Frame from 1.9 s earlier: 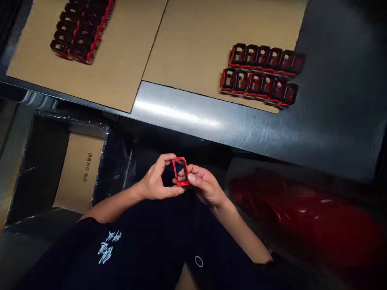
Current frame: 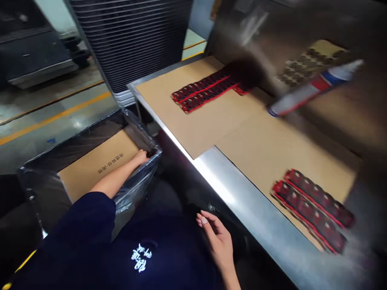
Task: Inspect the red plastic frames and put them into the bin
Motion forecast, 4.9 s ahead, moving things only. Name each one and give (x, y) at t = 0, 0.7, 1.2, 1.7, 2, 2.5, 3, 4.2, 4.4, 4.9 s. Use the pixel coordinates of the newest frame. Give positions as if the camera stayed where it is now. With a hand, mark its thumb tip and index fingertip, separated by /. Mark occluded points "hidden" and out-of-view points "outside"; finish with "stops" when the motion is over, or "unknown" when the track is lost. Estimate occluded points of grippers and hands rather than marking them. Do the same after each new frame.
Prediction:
red and black plastic frame: hidden (385, 262) outside (260, 251) (266, 255) (289, 281) (277, 277) (270, 278) (272, 281) (265, 272)
red and black plastic frame: (338, 234) (338, 234) (363, 249) (232, 220) (230, 223) (238, 230) (223, 253) (218, 248) (218, 248) (220, 239)
left hand: (153, 155)/(150, 152) (181, 179)/(174, 172) (214, 237)/(208, 233) (244, 228)/(230, 211) (239, 227)/(228, 211) (247, 238)/(230, 229) (236, 238)/(224, 231) (221, 265)/(227, 239) (217, 260)/(231, 244) (216, 244)/(233, 236)
right hand: (201, 217)/(200, 212) (336, 250)/(347, 242) (339, 252)/(336, 246) (223, 236)/(222, 222) (220, 241)/(246, 221) (225, 256)/(251, 231) (222, 256)/(250, 233) (248, 278)/(239, 259) (252, 281)/(235, 262) (236, 270)/(226, 266)

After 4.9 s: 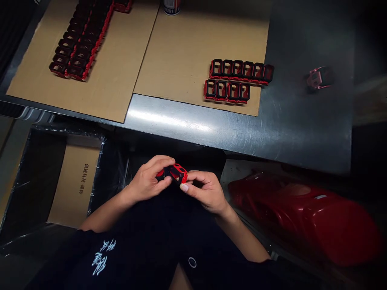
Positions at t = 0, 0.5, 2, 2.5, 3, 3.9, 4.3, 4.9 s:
red and black plastic frame: (178, 173) (176, 171) (180, 176) (182, 183) (182, 181) (178, 178) (173, 178) (169, 182)
red and black plastic frame: (161, 173) (163, 177) hidden (166, 187) (165, 184) (167, 179) (161, 182) (158, 185)
left hand: (170, 177)/(177, 162) (179, 190)/(175, 155) (178, 185)/(173, 170) (187, 208)/(171, 162) (184, 201)/(167, 157) (178, 191)/(178, 158) (174, 198)/(178, 162) (179, 204)/(169, 165)
right hand: (179, 185)/(179, 186) (175, 185)/(172, 188) (176, 184)/(180, 178) (188, 179)/(180, 173) (187, 180)/(182, 174) (179, 178)/(177, 174) (179, 185)/(171, 185) (176, 182)/(169, 174)

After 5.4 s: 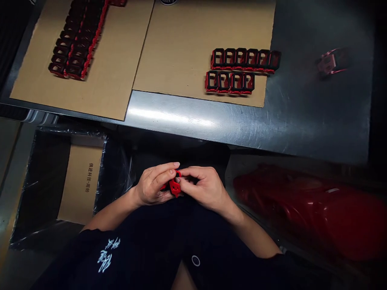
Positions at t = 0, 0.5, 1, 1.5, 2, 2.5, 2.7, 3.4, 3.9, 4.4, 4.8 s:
red and black plastic frame: (175, 184) (177, 186) (177, 187) (177, 189) (176, 189) (177, 189) (177, 190) (172, 181) (173, 179) (170, 178) (171, 176)
left hand: (184, 195)/(177, 170) (184, 196)/(179, 172) (184, 198)/(179, 171) (185, 200)/(179, 172) (184, 198)/(180, 172) (185, 202)/(180, 173) (185, 201)/(181, 172) (182, 205)/(173, 163) (180, 204)/(172, 161) (180, 199)/(170, 161) (181, 198)/(169, 159)
right hand: (178, 179)/(171, 179) (180, 181)/(174, 185) (181, 183)/(175, 188) (182, 184)/(175, 190) (183, 184)/(173, 186) (183, 185)/(172, 182) (182, 184)/(172, 182) (188, 177)/(179, 170) (181, 186)/(174, 185) (176, 196)/(172, 183) (176, 189)/(174, 179)

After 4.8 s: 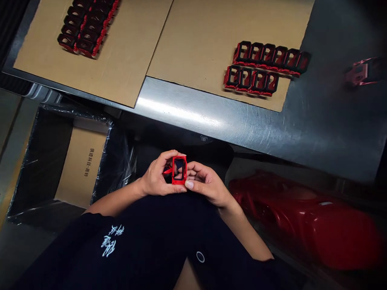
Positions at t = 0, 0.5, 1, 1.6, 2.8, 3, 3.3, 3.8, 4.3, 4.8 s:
red and black plastic frame: (179, 170) (180, 167) (122, 143) (109, 136) hidden hidden hidden hidden hidden hidden
red and black plastic frame: (168, 172) (160, 165) (108, 148) hidden (184, 161) (183, 163) (183, 163) (185, 169) (184, 166) (181, 160)
left hand: (186, 193)/(180, 152) (175, 173)/(173, 160) (117, 150)/(117, 138) (109, 132)/(108, 133) (183, 150)/(185, 145) (178, 154)/(185, 146) (182, 175)/(187, 148) (182, 181)/(191, 156) (177, 172)/(190, 146) (184, 178)/(182, 142)
right hand: (184, 184)/(181, 174) (181, 176)/(182, 166) (169, 170)/(168, 156) (170, 159)/(172, 153) (174, 177)/(182, 173) (173, 177)/(182, 175) (178, 176)/(181, 176) (189, 167)/(191, 173) (191, 173)/(188, 170) (183, 175)/(181, 175)

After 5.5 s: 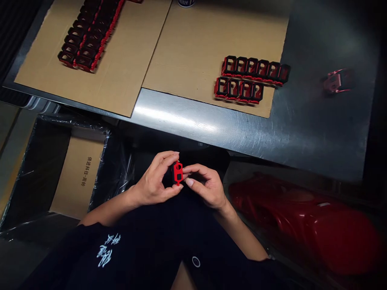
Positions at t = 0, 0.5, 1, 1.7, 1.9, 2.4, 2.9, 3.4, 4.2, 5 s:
red and black plastic frame: (178, 173) (178, 172) (180, 179) (172, 175) (172, 177) (175, 176) (172, 175) (167, 175) (121, 160) (101, 145)
left hand: (179, 183)/(180, 153) (180, 181)/(168, 168) (186, 197)/(163, 158) (177, 190)/(177, 158) (176, 192)/(174, 157) (178, 192)/(177, 157) (177, 191)/(174, 156) (174, 196)/(171, 159) (128, 176)/(142, 146) (105, 138)/(105, 141)
right hand: (185, 179)/(181, 172) (175, 180)/(176, 167) (184, 176)/(176, 175) (187, 165)/(182, 167) (185, 171)/(180, 169) (182, 175)/(177, 174) (180, 176)/(177, 174) (175, 176)/(179, 180) (177, 169)/(177, 171) (177, 164)/(179, 166)

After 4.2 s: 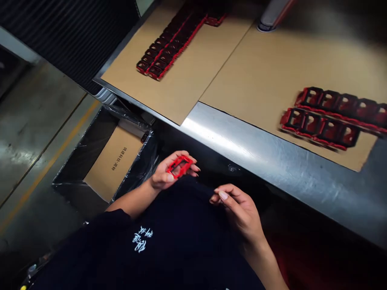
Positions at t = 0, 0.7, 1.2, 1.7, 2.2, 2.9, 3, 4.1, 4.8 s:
red and black plastic frame: (180, 167) (140, 139) (141, 137) (145, 135) stops
red and black plastic frame: (348, 136) (348, 136) (348, 136) (348, 136) (361, 153) (230, 199) (229, 200) (230, 202) (226, 199)
red and black plastic frame: (330, 130) (330, 130) (330, 130) (330, 130) (341, 146) (218, 191) (216, 192) (208, 195) (204, 196)
left hand: (172, 180)/(185, 155) (143, 134)/(141, 136) (151, 130)/(150, 131) unknown
right hand: (219, 191)/(215, 192) (217, 185)/(216, 187) (218, 183)/(215, 187) (324, 155)/(328, 145) (316, 154)/(323, 154) (213, 215)/(240, 176) (209, 214)/(232, 178) (213, 208)/(230, 180) (249, 212)/(230, 202)

